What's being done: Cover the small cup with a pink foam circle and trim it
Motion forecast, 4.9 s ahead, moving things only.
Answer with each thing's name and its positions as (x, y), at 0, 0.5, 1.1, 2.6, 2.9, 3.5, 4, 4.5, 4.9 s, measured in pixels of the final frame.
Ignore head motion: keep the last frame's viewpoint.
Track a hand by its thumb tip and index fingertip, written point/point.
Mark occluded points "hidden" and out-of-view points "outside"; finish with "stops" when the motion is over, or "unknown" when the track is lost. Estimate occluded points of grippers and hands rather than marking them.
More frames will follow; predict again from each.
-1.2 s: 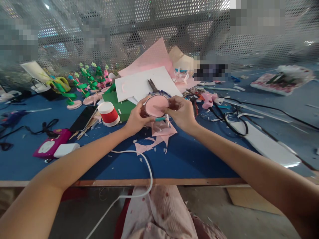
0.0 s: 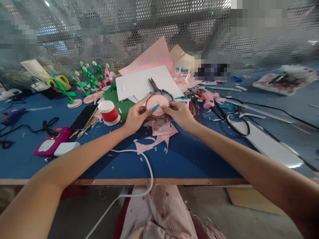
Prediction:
pink foam circle with dark ring rim: (158, 105) (157, 105) (157, 105) (158, 113) (159, 113) (160, 113) (159, 118) (158, 117) (159, 112)
left hand: (156, 110)/(151, 94) (159, 117)/(152, 95) (158, 117)/(152, 96) (152, 114)/(159, 111) (155, 116)/(157, 110) (155, 117)/(159, 108) (155, 114)/(156, 106) (153, 110)/(155, 104) (153, 107)/(154, 102)
right hand: (158, 106)/(166, 113) (159, 104)/(166, 115) (160, 105)/(167, 114) (163, 113)/(161, 115) (163, 112)/(162, 114) (158, 114)/(168, 119) (157, 116)/(169, 116) (156, 115)/(170, 117) (155, 111)/(168, 120)

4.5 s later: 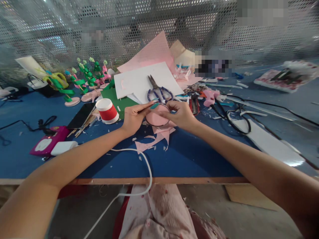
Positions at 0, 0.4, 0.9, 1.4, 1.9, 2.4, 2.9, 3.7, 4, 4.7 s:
pink foam circle with dark ring rim: (158, 115) (158, 110) (158, 106) (158, 107) (159, 110) (158, 111) (158, 113) (149, 106) (149, 106) (145, 103)
blue-handled scissors: (157, 88) (157, 88) (157, 88) (157, 88) (157, 88) (157, 88) (157, 88) (156, 86) (162, 81) (201, 74)
left hand: (152, 108)/(154, 102) (153, 105)/(153, 100) (158, 116)/(153, 93) (159, 118)/(155, 93) (158, 121)/(156, 110) (158, 120)/(156, 111) (160, 118)/(157, 107) (149, 108)/(148, 96) (149, 108)/(145, 97) (147, 105)/(143, 94)
right hand: (155, 113)/(170, 115) (154, 109)/(167, 118) (156, 107)/(165, 116) (155, 112)/(165, 116) (156, 109)/(166, 116) (155, 115)/(159, 115) (165, 101)/(170, 114) (153, 97)/(157, 87) (157, 82)/(158, 86) (187, 74)/(188, 71)

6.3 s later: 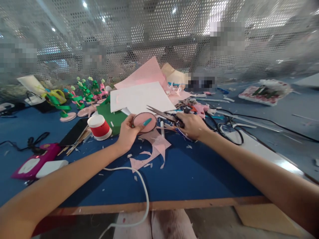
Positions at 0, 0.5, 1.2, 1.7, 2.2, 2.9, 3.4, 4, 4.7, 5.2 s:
pink foam circle with dark ring rim: (145, 122) (144, 121) (145, 124) (145, 123) (150, 123) (156, 128) (157, 124) (167, 112) (169, 111) (157, 127)
blue-handled scissors: (170, 118) (168, 117) (168, 118) (169, 118) (178, 111) (171, 121) (171, 120) (183, 113) (174, 119) (168, 129)
pink foam scrap with cutouts: (156, 147) (156, 147) (156, 147) (156, 147) (156, 147) (156, 147) (156, 147) (156, 147) (134, 144) (135, 144)
left hand: (147, 123)/(141, 119) (148, 124)/(140, 112) (148, 124)/(142, 114) (141, 117)/(143, 115) (152, 126)/(147, 114) (158, 139)/(155, 120) (157, 130)/(152, 121) (161, 143)/(159, 116) (142, 133)/(145, 124) (158, 137)/(154, 118)
right hand: (169, 124)/(176, 123) (168, 124)/(175, 122) (167, 124)/(174, 122) (168, 125)/(174, 122) (173, 117)/(177, 117) (159, 127)/(175, 127) (160, 125)/(175, 125) (169, 115)/(181, 116) (180, 116)/(183, 115) (162, 132)/(172, 127)

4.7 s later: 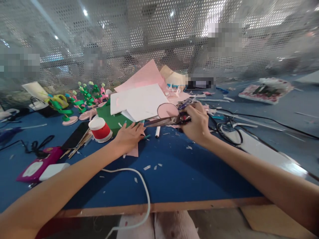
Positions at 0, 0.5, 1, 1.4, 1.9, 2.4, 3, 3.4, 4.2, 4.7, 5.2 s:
pink foam circle with dark ring rim: (168, 113) (156, 129) (150, 128) (141, 121) (146, 124) stops
blue-handled scissors: (173, 120) (167, 130) (186, 115) (171, 119) (175, 122) (174, 122) (174, 121) (174, 121) (176, 117) (173, 120) (173, 121)
left hand: (142, 135)/(145, 125) (157, 138)/(153, 120) (153, 131)/(147, 120) (144, 126)/(141, 119) (145, 131)/(144, 123) (146, 131)/(145, 124) (147, 128)/(146, 124) (148, 128)/(145, 124) (148, 125)/(144, 122) (147, 125)/(144, 122) (148, 126)/(146, 124)
right hand: (179, 117)/(181, 116) (160, 134)/(171, 129) (169, 118)/(182, 119) (166, 124)/(180, 122) (172, 125)/(181, 119) (171, 125)/(181, 118) (174, 124)/(180, 117) (172, 125)/(180, 120) (172, 121)/(180, 117) (171, 124)/(180, 120) (172, 125)/(178, 120)

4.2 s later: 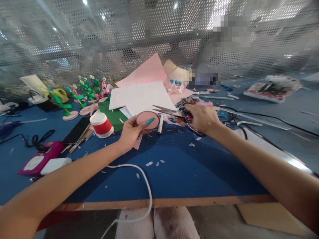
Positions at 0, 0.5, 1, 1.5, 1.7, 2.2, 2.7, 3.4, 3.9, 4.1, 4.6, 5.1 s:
blue-handled scissors: (179, 114) (176, 117) stops
right hand: (175, 117)/(183, 114) (174, 121)/(183, 117) (174, 121)/(181, 117) (173, 122)/(181, 118) (175, 122)/(181, 117) (176, 123)/(180, 117) (175, 123)/(180, 117) (175, 124)/(180, 118) (175, 124)/(181, 118) stops

